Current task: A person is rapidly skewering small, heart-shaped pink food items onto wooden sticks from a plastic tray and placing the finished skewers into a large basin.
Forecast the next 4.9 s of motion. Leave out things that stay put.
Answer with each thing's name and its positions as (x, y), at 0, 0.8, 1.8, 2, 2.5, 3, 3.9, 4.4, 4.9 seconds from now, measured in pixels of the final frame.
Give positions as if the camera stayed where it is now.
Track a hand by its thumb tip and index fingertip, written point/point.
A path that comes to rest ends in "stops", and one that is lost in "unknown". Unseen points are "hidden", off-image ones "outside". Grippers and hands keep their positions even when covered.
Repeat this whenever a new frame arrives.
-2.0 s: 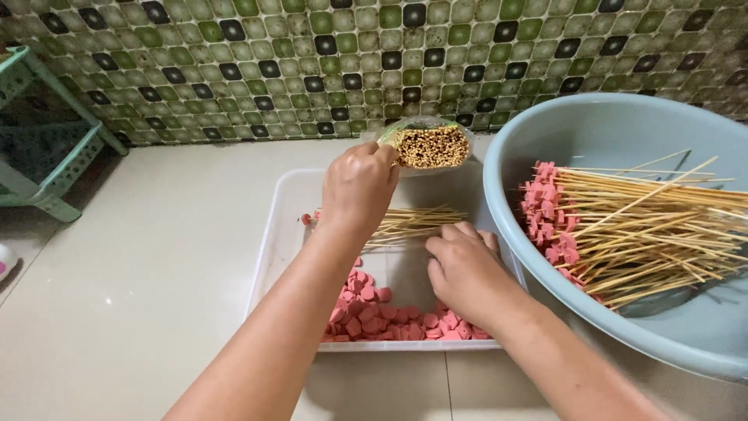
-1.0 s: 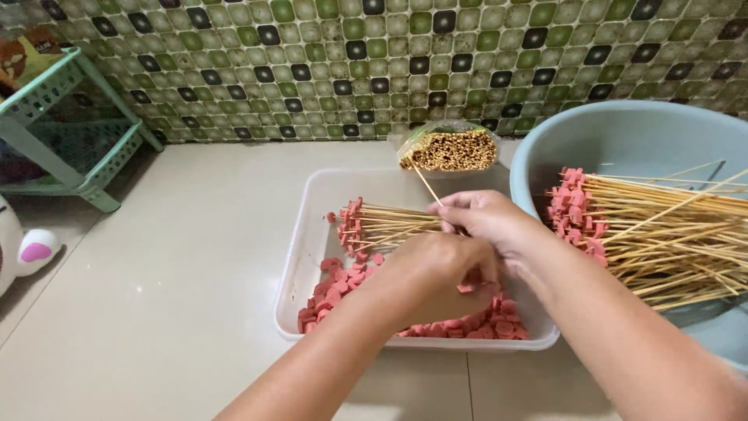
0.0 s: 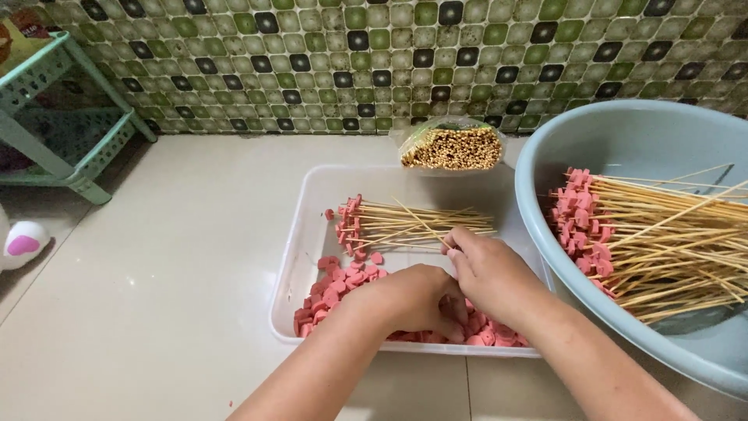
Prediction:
wooden skewer: (444, 242) (449, 234) (430, 236) (429, 234) (428, 237) (429, 239) hidden hidden hidden
pink food slice: hidden hidden (375, 200) (377, 201) (376, 204) (383, 213) hidden hidden hidden
left hand: (458, 341)/(460, 326) (410, 223)/(412, 217) (372, 206)/(366, 188) (371, 206)/(371, 190) (375, 211)/(372, 200) (384, 218)/(381, 201) (398, 207)/(391, 197) (425, 167)/(420, 168) (436, 173)/(435, 178)
right hand: (455, 252)/(445, 256) (458, 244)/(442, 244) (453, 251)/(430, 237) (454, 252)/(431, 236) (454, 255)/(432, 241) (455, 257)/(431, 244) (451, 255)/(437, 247) (458, 261)/(458, 268) (442, 251)/(439, 256)

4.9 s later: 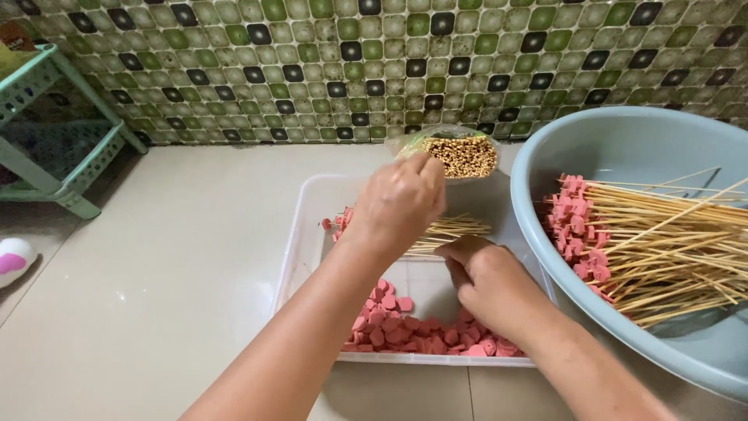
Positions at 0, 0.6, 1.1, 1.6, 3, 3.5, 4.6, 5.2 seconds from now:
wooden skewer: hidden hidden (443, 225) (453, 241) (454, 218) (453, 225) (426, 250) (419, 249)
left hand: (433, 183)/(432, 189) (477, 221)/(470, 190) (473, 302)/(485, 251) (474, 284)/(466, 267) (432, 327)/(433, 318) (433, 319)/(440, 316) (402, 240)/(400, 223) (366, 211)/(350, 201)
right hand: (442, 262)/(438, 267) (483, 227)/(455, 226) (464, 242)/(458, 222) (453, 258)/(441, 239) (462, 261)/(453, 246) (461, 270)/(450, 249) (446, 270)/(428, 261) (446, 274)/(422, 253)

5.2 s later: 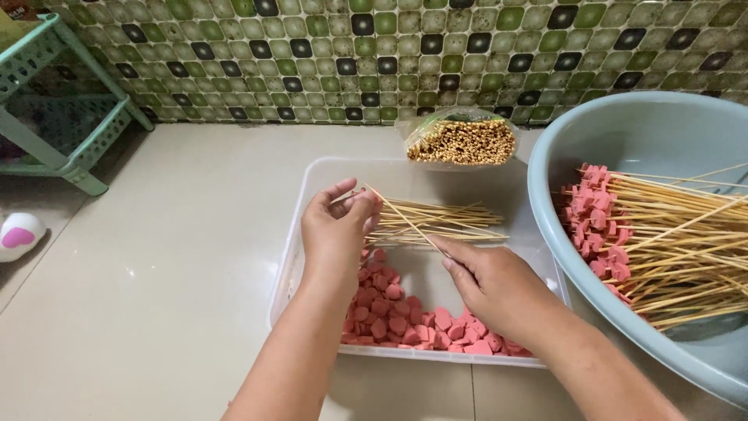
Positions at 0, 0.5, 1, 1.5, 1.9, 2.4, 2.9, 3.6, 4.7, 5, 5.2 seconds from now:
left hand: (371, 196)/(355, 185) (358, 196)/(337, 189) (360, 192)/(338, 185) (363, 203)/(351, 187) (369, 202)/(367, 195) (373, 208)/(375, 193) (400, 210)/(389, 193) (396, 216)/(395, 215) (430, 157)/(423, 161) (438, 159)/(437, 160) (439, 156)/(435, 162)
right hand: (454, 264)/(429, 241) (458, 261)/(433, 243) (460, 262)/(434, 244) (461, 263)/(436, 246) (460, 263)/(439, 250) (465, 260)/(443, 246) (462, 259)/(441, 246) (476, 243)/(460, 210) (466, 251)/(457, 234) (464, 252)/(456, 240) (464, 252)/(463, 249)

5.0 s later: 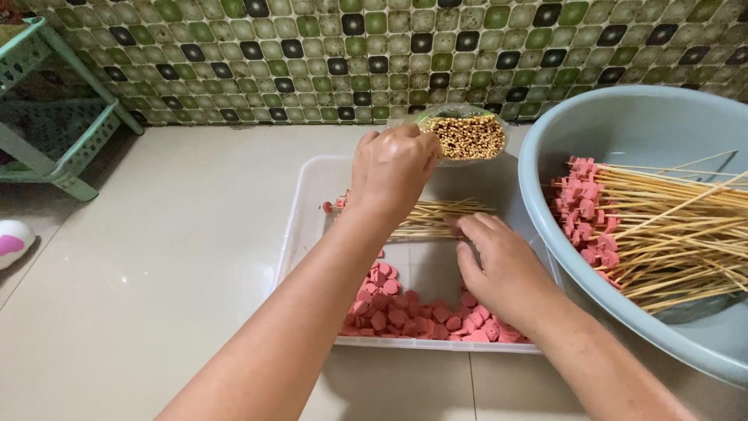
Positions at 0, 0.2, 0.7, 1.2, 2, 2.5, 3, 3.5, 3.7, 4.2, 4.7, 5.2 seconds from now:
wooden skewer: hidden hidden hidden hidden hidden hidden (457, 201) (465, 222) (469, 230) (469, 235) (475, 222) (474, 219)
left hand: (430, 155)/(429, 157) (431, 153)/(427, 159) (442, 159)/(437, 154) (438, 153)/(430, 149) (432, 144)/(442, 133) (481, 157)/(482, 171) (485, 264)/(485, 258) (464, 313)/(458, 296) (458, 336)/(455, 309) (457, 342)/(462, 327) (450, 338)/(458, 323) (453, 322)/(460, 316)
right hand: (458, 246)/(449, 234) (458, 246)/(457, 243) (457, 251)/(464, 256) (456, 238)/(441, 226) (461, 236)/(437, 226) (475, 221)/(456, 218) (455, 188)/(445, 178) (468, 227)/(455, 211) (476, 245)/(460, 228) (482, 256)/(465, 242) (488, 248)/(472, 232) (486, 249)/(470, 234)

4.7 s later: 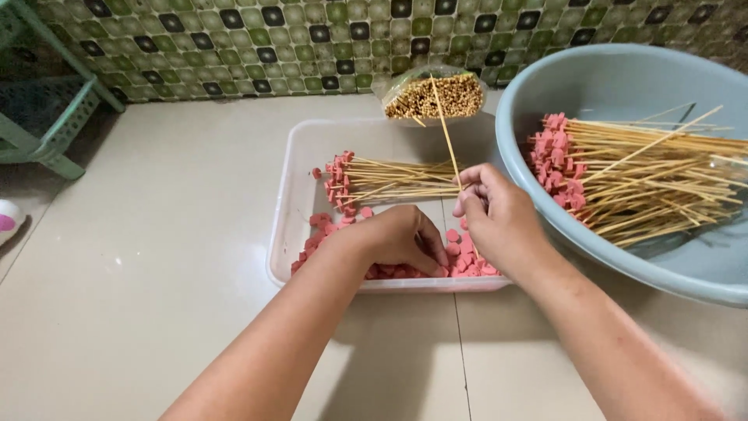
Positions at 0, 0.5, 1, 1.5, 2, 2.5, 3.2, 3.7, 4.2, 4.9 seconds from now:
wooden skewer: (457, 173) (456, 169) (447, 181) (445, 180) (424, 183) (424, 181) (426, 188) (429, 188) (425, 190) hidden
pink food slice: hidden hidden (443, 259) (404, 165) (370, 146) (365, 147) (370, 154) (378, 160) (375, 158) hidden
left hand: (438, 278)/(444, 266) (440, 262)/(446, 259) (437, 257)/(443, 255) (404, 169)/(408, 161) (367, 151)/(353, 143) (362, 150)/(345, 141) (362, 158)/(357, 134) (375, 158)/(375, 146) (386, 168)/(378, 137) (358, 174)/(364, 182)
right hand: (470, 197)/(455, 183) (467, 196)/(453, 183) (462, 203)/(449, 187) (472, 205)/(450, 188) (458, 211)/(433, 189) (458, 213)/(434, 191) (459, 213)/(434, 194) (462, 210)/(431, 194) (458, 212)/(430, 193) (456, 213)/(442, 187)

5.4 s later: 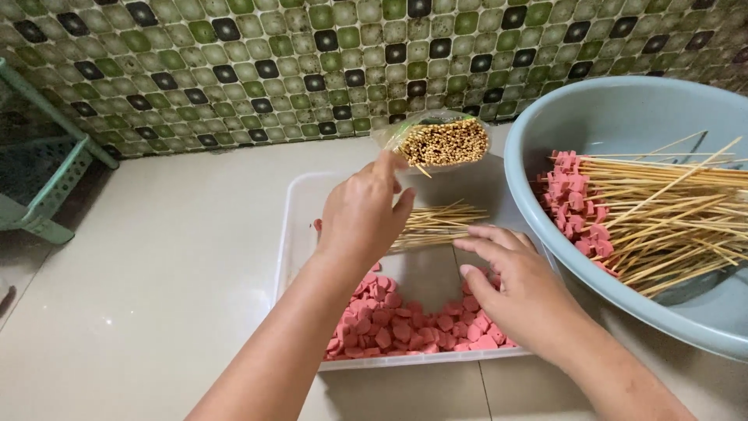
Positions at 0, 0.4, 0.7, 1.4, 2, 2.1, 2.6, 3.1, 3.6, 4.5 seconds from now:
wooden skewer: (423, 171) (427, 186) (431, 198) (438, 227) (448, 231) (450, 225) (461, 221) (461, 225) (433, 225) (418, 201)
left hand: (407, 190)/(401, 168) (441, 186)/(442, 184) (428, 183)/(415, 212) (461, 263)/(446, 284) (481, 304)/(485, 297) (477, 321)/(483, 308) (454, 321)/(458, 305) (438, 307)/(449, 300) (444, 302)/(442, 295) (414, 211)/(426, 208)
right hand: (468, 269)/(453, 244) (467, 270)/(457, 251) (474, 273)/(462, 248) (459, 222)/(451, 222) (448, 232)/(433, 231) (450, 230)/(437, 233) (468, 233)/(461, 236) (467, 240)/(460, 247) (452, 258)/(419, 249) (443, 254)/(410, 243)

